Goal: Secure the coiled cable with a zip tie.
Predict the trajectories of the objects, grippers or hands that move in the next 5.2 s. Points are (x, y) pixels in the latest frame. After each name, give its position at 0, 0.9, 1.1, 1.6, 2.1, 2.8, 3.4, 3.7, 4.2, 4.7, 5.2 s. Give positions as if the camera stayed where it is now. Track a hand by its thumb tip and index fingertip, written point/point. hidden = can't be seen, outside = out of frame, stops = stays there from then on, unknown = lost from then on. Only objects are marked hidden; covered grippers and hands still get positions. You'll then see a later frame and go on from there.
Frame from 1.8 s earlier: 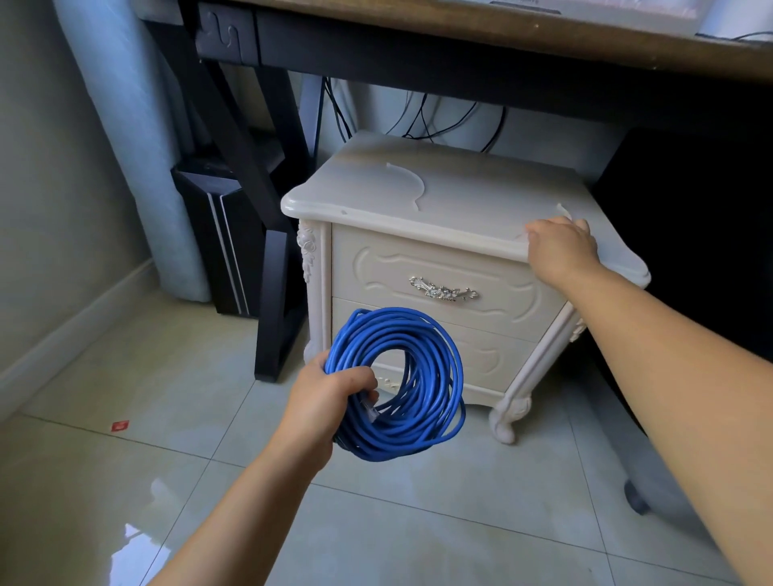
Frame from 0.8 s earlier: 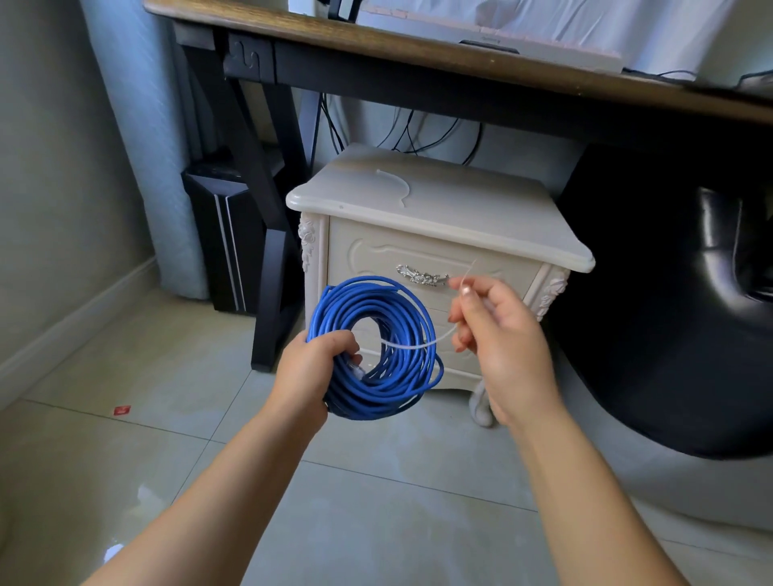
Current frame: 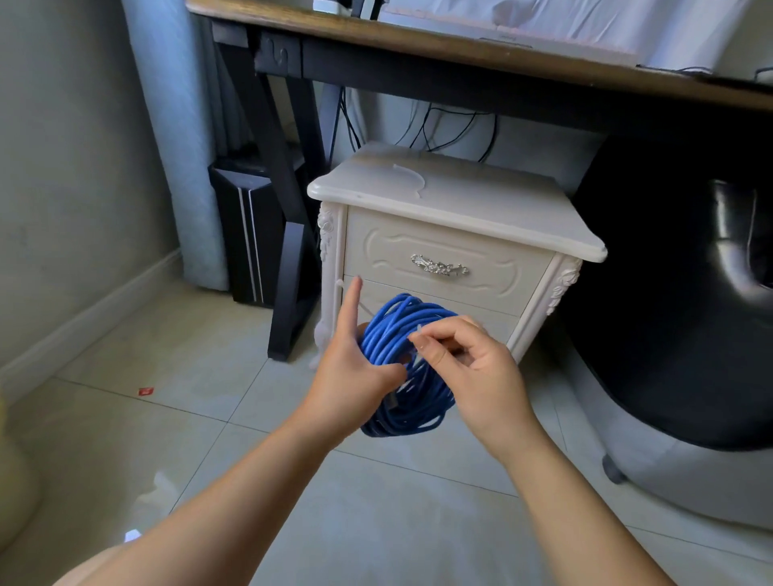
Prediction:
coiled blue cable: (407, 365) (421, 376) (420, 377) (419, 384) (413, 388) (388, 328) (409, 357) (403, 362) (353, 326) stops
white zip tie: (414, 340) (429, 344) (428, 346) (428, 354) (421, 346) (334, 294) (392, 385) (392, 404) (369, 364) (358, 358) (372, 359)
left hand: (401, 370)/(366, 274) (404, 387)/(432, 305) (404, 388)/(432, 307) (404, 384)/(435, 321) (403, 377)/(428, 320) (367, 329)/(365, 292) (400, 383)/(397, 287) (387, 370)/(394, 303) (335, 323)/(323, 299) (329, 322)/(317, 299) (334, 321)/(320, 305)
right hand: (415, 339)/(414, 342) (423, 335)/(424, 338) (422, 336)/(424, 340) (423, 340)/(423, 346) (418, 322)/(414, 322) (404, 335)/(397, 335) (420, 376)/(412, 308) (410, 368)/(387, 306) (443, 200)/(428, 195) (420, 190)/(414, 189) (405, 194)/(402, 192)

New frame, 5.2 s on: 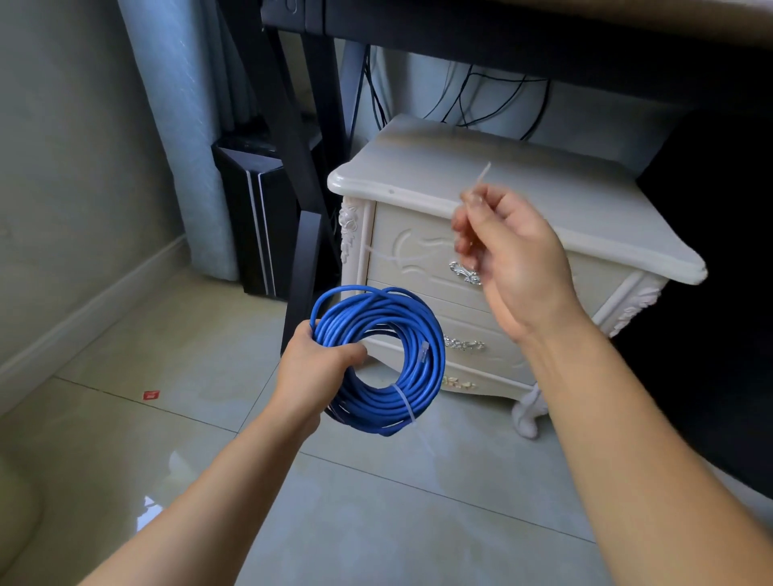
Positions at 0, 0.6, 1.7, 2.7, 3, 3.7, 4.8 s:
coiled blue cable: (379, 360) (416, 403) (499, 493) (477, 498) (477, 469) (502, 460) (517, 499)
white zip tie: (407, 405) (471, 463) (546, 577) (531, 564) (527, 519) (573, 496) (522, 559)
white zip tie: (478, 184) (472, 425) (587, 519) (520, 465) (534, 465) (563, 465) (558, 480)
left hand: (361, 355)/(343, 332) (399, 407)/(378, 382) (459, 391)/(509, 444) (559, 554)/(486, 414) (479, 487)/(464, 417) (467, 471)/(484, 430) (485, 529)/(529, 410)
right hand: (466, 204)/(463, 203) (488, 376)/(477, 386) (573, 484)/(562, 495) (508, 459)/(507, 477) (545, 445)/(536, 448) (560, 439)/(544, 449) (534, 452)/(538, 459)

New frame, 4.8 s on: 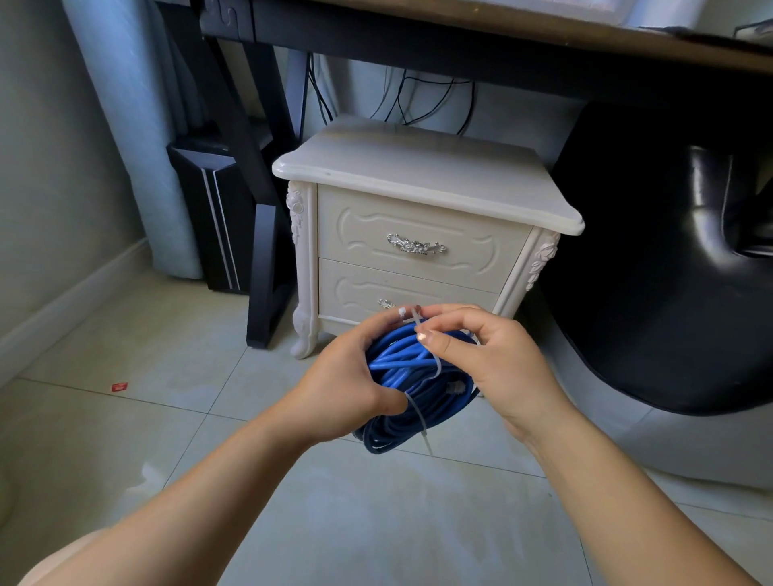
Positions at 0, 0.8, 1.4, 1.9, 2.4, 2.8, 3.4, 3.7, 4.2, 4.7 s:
coiled blue cable: (417, 381) (419, 379) (419, 380) (421, 376) (396, 360) (392, 358) (394, 353) (398, 339) (400, 340) (408, 362)
white zip tie: (420, 420) (414, 426) (416, 427) (413, 433) (425, 406) (424, 406) (400, 395) (406, 399) (416, 405) (426, 412)
white zip tie: (429, 344) (431, 346) (433, 348) (424, 331) (435, 373) (409, 357) (415, 325) (413, 326) (413, 328) (414, 321)
left hand: (394, 406)/(423, 315) (399, 405)/(431, 317) (400, 406)/(432, 317) (449, 398)/(445, 324) (397, 332)/(386, 296) (393, 330)/(381, 292) (408, 351)/(397, 293) (416, 357)/(407, 293) (417, 358)/(412, 298) (446, 383)/(420, 305)
right hand: (420, 336)/(419, 337) (424, 340)/(426, 340) (424, 336)/(425, 339) (425, 328)/(421, 332) (470, 340)/(454, 331) (436, 354)/(418, 349) (408, 324)/(406, 335) (409, 336)/(415, 342) (410, 338)/(419, 346) (413, 333)/(418, 342)

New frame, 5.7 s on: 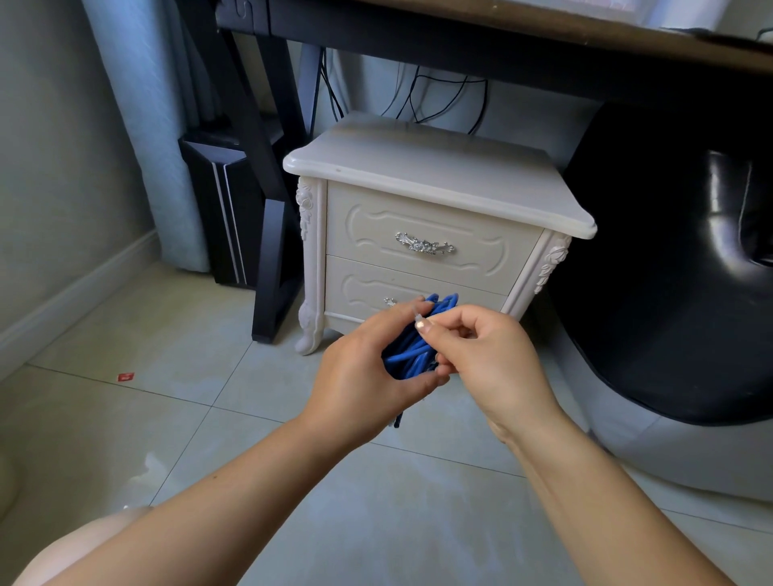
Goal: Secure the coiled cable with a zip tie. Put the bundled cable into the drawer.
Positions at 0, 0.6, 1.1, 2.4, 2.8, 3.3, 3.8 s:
coiled blue cable: (413, 348) (405, 342) (396, 351) (367, 288) (414, 226) (425, 255) (433, 223)
white zip tie: hidden hidden (409, 389) (432, 297) (485, 232) (460, 264) (459, 243)
white zip tie: (420, 320) (414, 316) (408, 312) (313, 241) (388, 187) (410, 237) (422, 210)
white drawer with silver handle: (425, 244) (425, 244) (425, 244) (432, 262) (411, 295) (411, 295) (425, 277)
left hand: (445, 373)/(431, 303) (423, 360)/(430, 299) (408, 346)/(404, 283) (327, 246)/(342, 240) (340, 214)/(381, 240) (350, 263)/(357, 270) (388, 268)/(379, 238)
right hand: (417, 323)/(419, 334) (413, 308)/(405, 300) (417, 290)/(408, 291) (415, 258)/(409, 281) (441, 217)/(433, 216) (447, 229)/(446, 238) (458, 295)/(465, 281)

